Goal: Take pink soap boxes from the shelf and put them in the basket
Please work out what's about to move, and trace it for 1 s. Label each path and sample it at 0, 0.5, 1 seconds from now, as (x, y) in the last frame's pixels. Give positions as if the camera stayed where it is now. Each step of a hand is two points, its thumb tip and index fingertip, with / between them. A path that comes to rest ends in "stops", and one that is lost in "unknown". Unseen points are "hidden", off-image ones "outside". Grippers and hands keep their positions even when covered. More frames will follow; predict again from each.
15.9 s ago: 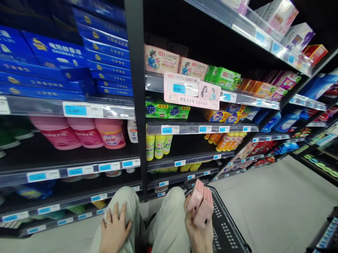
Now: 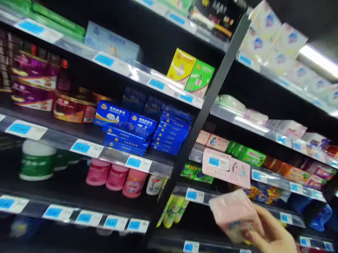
pair of pink soap boxes: (236, 216) outside outside
right hand: (241, 225)/(242, 205) outside outside

